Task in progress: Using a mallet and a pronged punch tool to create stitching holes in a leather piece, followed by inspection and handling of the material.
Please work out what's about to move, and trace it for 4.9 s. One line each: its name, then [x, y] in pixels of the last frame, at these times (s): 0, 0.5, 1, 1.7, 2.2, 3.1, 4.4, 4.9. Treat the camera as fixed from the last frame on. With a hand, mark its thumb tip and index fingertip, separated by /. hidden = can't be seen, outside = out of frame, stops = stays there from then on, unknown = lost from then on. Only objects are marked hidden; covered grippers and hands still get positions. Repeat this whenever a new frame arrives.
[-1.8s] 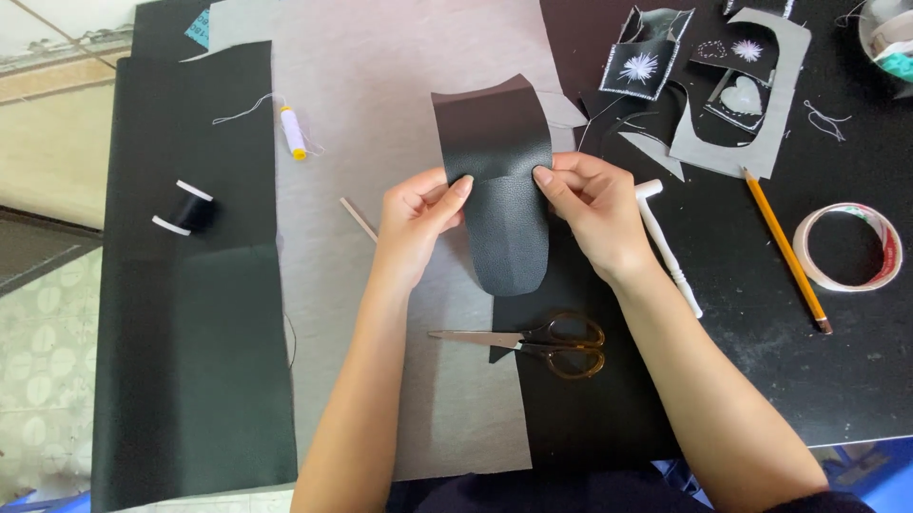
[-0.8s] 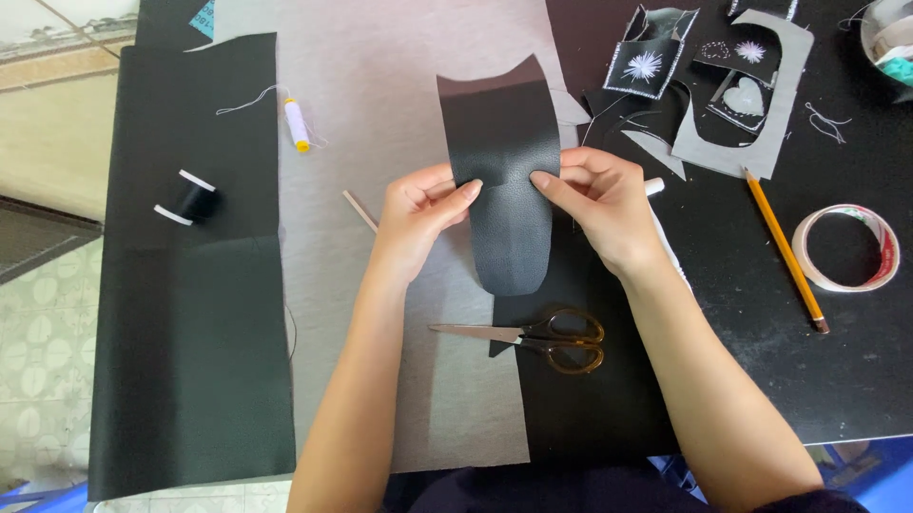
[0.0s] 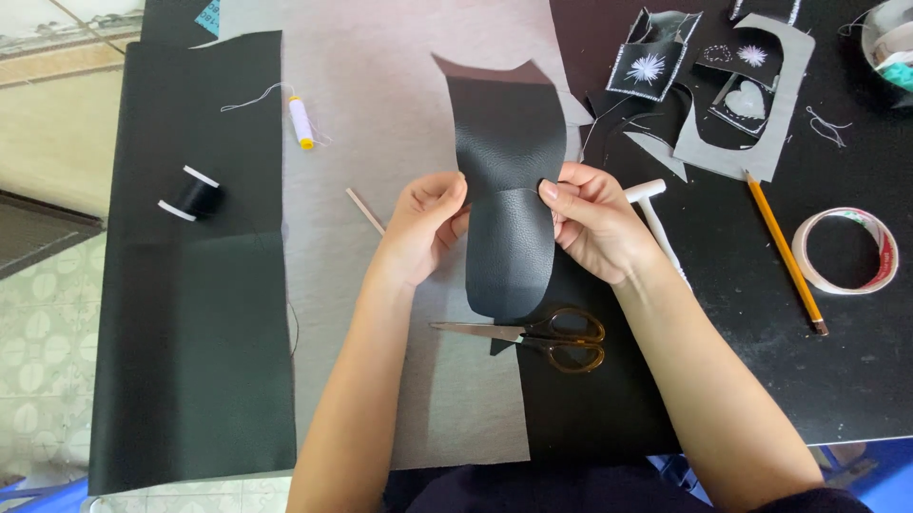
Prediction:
overlapped black leather pieces: [508, 185] [508, 181] [498, 195] [463, 163] [442, 158] [480, 160] [482, 176] [499, 198]
sewing needle with black thread: hidden hidden hidden [630, 116] [693, 96] [538, 186] [530, 178] [540, 181]
left hand: [460, 188]/[467, 192] [468, 182]/[474, 185] [454, 179]/[465, 176] [416, 158]/[425, 155] [390, 145]/[395, 169] [432, 164]/[438, 154] [498, 179]/[481, 164] [490, 181]/[476, 201]
right hand: [541, 187]/[535, 183] [541, 184]/[531, 181] [596, 135]/[581, 148] [619, 127]/[612, 136] [672, 112]/[685, 93] [553, 189]/[545, 211] [531, 192]/[518, 202] [539, 188]/[529, 203]

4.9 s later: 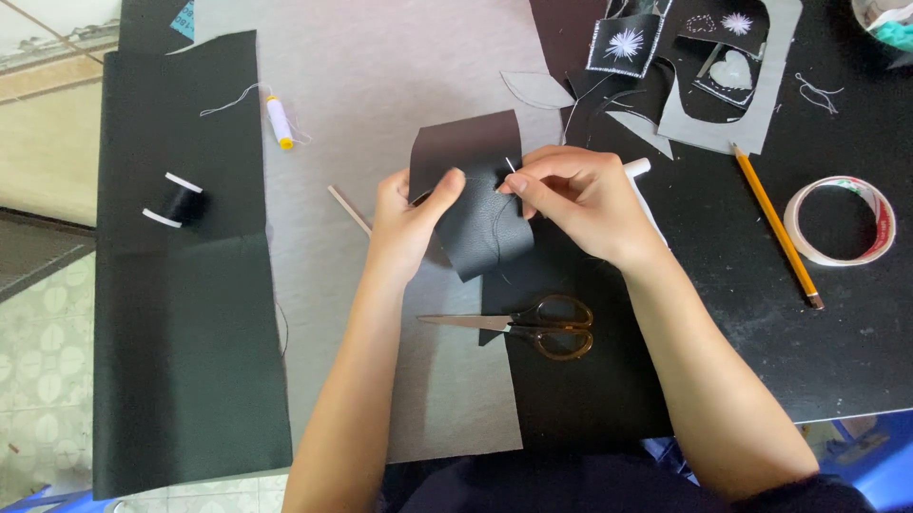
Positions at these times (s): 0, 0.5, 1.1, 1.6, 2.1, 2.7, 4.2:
overlapped black leather pieces: [474, 188] [484, 168] [479, 173] [488, 165] [472, 176] [450, 158] [442, 146]
sewing needle with black thread: [512, 168] [529, 146] [522, 151] [529, 145] [532, 142] [516, 160] [503, 182]
left hand: [465, 171]/[453, 192] [449, 171]/[451, 166] [447, 167]/[457, 156] [452, 183]/[457, 177] [450, 168]/[452, 161] [416, 171]/[420, 161] [408, 154]/[421, 150]
right hand: [511, 175]/[503, 191] [528, 159]/[519, 168] [525, 165]/[515, 171] [526, 161]/[519, 162] [532, 156]/[519, 158] [526, 170]/[513, 173] [517, 173]/[516, 182]

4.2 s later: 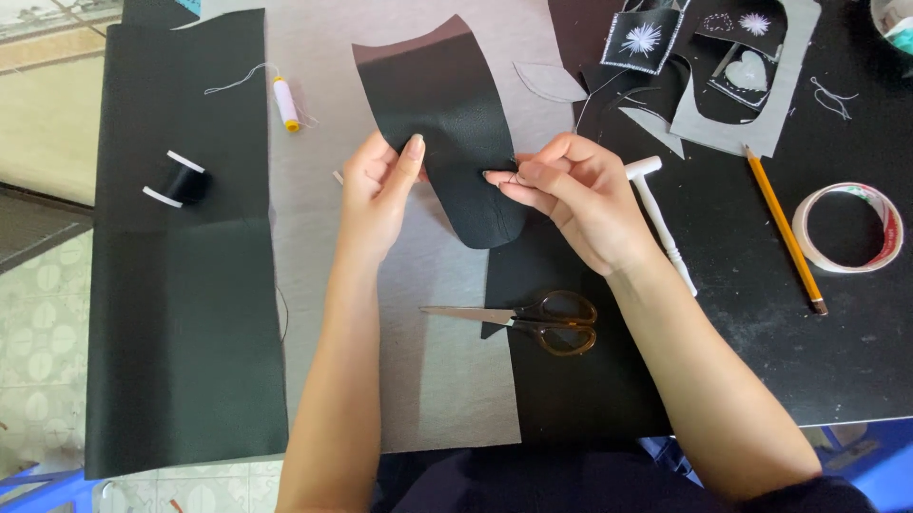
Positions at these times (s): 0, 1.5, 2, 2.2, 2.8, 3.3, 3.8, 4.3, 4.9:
overlapped black leather pieces: [454, 134] [474, 147] [468, 137] [467, 139] [459, 126] [455, 113] stops
left hand: [418, 140]/[431, 137] [433, 155]/[447, 156] [430, 153]/[434, 137] [427, 145]/[434, 130] stops
right hand: [530, 164]/[528, 174] [538, 161]/[537, 165] [528, 167]/[527, 169] [523, 173]/[521, 170] [523, 176]/[522, 168] [521, 183]/[522, 172] stops

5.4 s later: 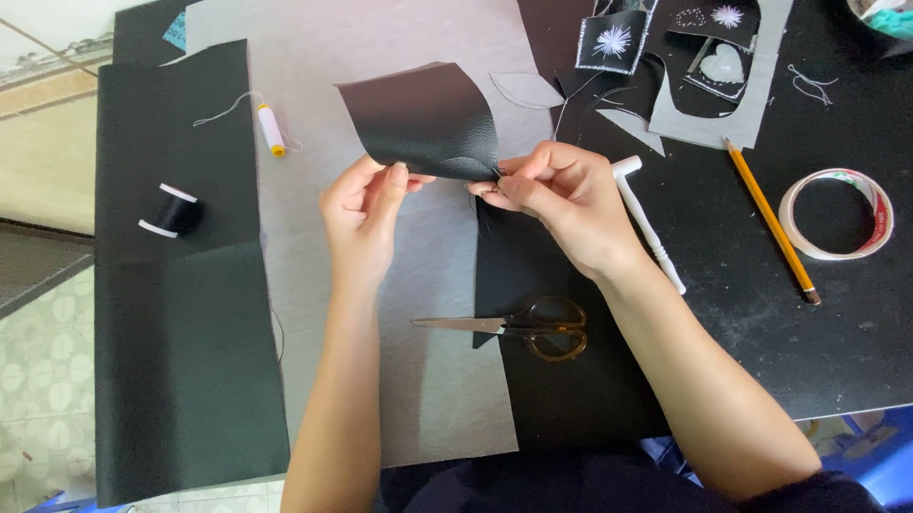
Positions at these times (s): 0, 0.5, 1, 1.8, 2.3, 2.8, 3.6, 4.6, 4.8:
overlapped black leather pieces: [427, 127] [426, 124] [427, 124] [439, 148] [438, 171] [419, 137] [421, 139] [435, 147] [442, 155]
sewing needle with black thread: [496, 174] [503, 167] [507, 163] [502, 154] [478, 184] [475, 179] [497, 160] [470, 196] [471, 193]
left hand: [403, 168]/[408, 147] [411, 169]/[419, 150] [424, 174]/[434, 162] [391, 161]/[401, 143] [436, 170]/[393, 170] [415, 156]/[410, 142] [422, 165]/[413, 157] [424, 167]/[425, 167] [439, 171]/[436, 173]
right hand: [504, 185]/[504, 187] [510, 175]/[509, 179] [511, 169]/[510, 174] [513, 163]/[503, 167] [481, 194]/[477, 189] [477, 191]/[473, 187] [505, 167]/[495, 172] [473, 198]/[473, 193] [478, 196]/[475, 191]

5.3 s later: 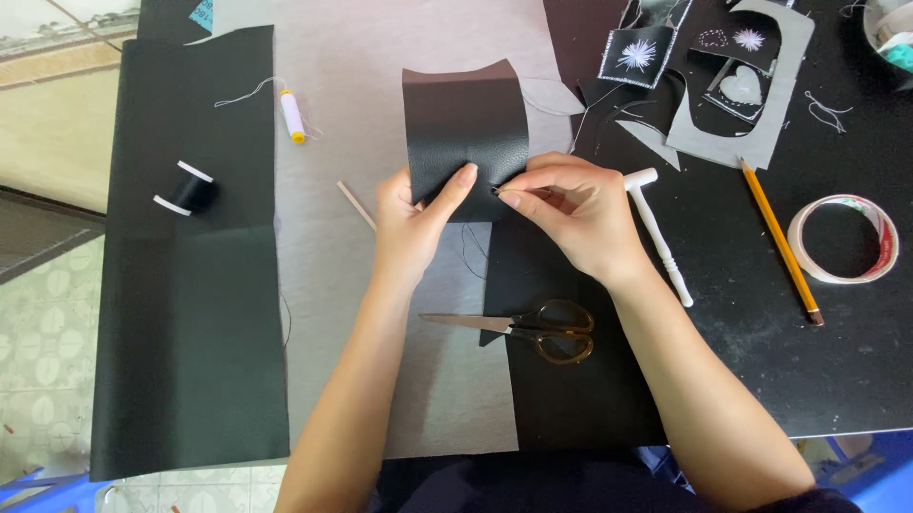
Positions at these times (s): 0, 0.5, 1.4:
overlapped black leather pieces: [466, 144] [475, 150] [396, 149]
sewing needle with black thread: [498, 190] [505, 185] [433, 181]
left hand: [472, 172]/[470, 169] [444, 160]/[440, 209] [372, 138]/[393, 167]
right hand: [501, 194]/[501, 187] [511, 187]/[512, 181] [569, 158]/[559, 164]

